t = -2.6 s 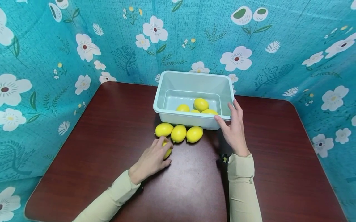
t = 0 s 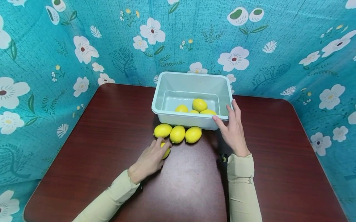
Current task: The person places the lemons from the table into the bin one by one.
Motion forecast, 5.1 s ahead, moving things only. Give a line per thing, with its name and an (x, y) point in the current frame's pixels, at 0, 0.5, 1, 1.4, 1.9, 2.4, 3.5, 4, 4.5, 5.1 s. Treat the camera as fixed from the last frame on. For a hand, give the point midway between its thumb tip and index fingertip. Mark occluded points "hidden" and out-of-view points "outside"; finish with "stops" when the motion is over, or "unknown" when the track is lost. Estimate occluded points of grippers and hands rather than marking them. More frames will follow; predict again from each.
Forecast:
yellow lemon: (164, 150) (164, 151) (164, 151) (165, 151) (166, 149) (167, 148) (168, 141) (167, 136) (165, 126) (163, 119)
left hand: (168, 153) (168, 153) (168, 154) (169, 153) (171, 151) (173, 150) (175, 138) (173, 133) (171, 123) (169, 116)

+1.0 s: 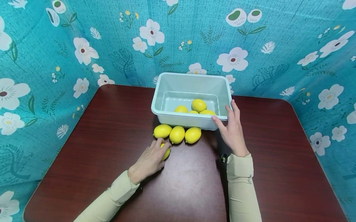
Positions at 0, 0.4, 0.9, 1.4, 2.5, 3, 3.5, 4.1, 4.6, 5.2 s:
yellow lemon: (164, 151) (164, 151) (165, 150) (167, 148) (167, 141) (166, 136) (164, 127) (163, 119) (164, 114) (163, 108)
left hand: (168, 155) (169, 153) (171, 152) (173, 150) (174, 139) (173, 133) (170, 123) (168, 117) (170, 113) (168, 106)

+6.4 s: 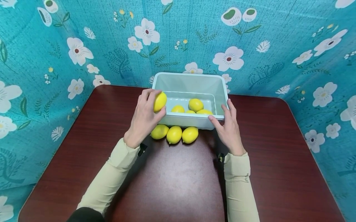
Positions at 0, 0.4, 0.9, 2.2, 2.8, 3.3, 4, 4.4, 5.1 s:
yellow lemon: (159, 102) (163, 100) (164, 100) (165, 100) (181, 106) stops
left hand: (166, 100) (168, 99) (170, 99) (171, 99) (167, 100) (166, 102) (164, 106) (165, 111) (166, 125)

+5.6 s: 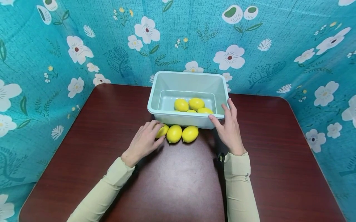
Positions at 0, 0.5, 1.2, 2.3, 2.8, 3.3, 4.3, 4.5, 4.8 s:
left hand: (166, 131) (167, 133) (164, 136) (160, 134) (160, 133) (160, 133) (160, 136) stops

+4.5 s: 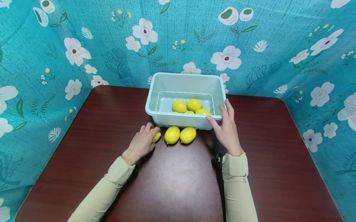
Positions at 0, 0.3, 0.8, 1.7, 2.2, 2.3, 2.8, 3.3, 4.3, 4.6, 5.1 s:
yellow lemon: (154, 135) (154, 135) (155, 135) (155, 133) (155, 133) (155, 132) (155, 131) (157, 130) stops
left hand: (158, 137) (160, 138) (161, 135) (160, 134) (161, 133) (161, 133) (162, 132) stops

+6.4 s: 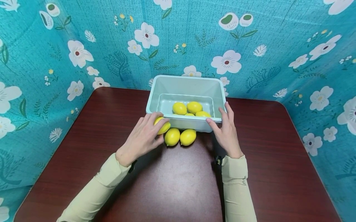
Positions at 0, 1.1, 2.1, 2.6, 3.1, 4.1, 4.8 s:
yellow lemon: (162, 125) (162, 119) (161, 112) (163, 110) (165, 108) (167, 103) (169, 101)
left hand: (168, 128) (167, 122) (167, 114) (169, 110) (171, 109) (173, 103) (173, 102)

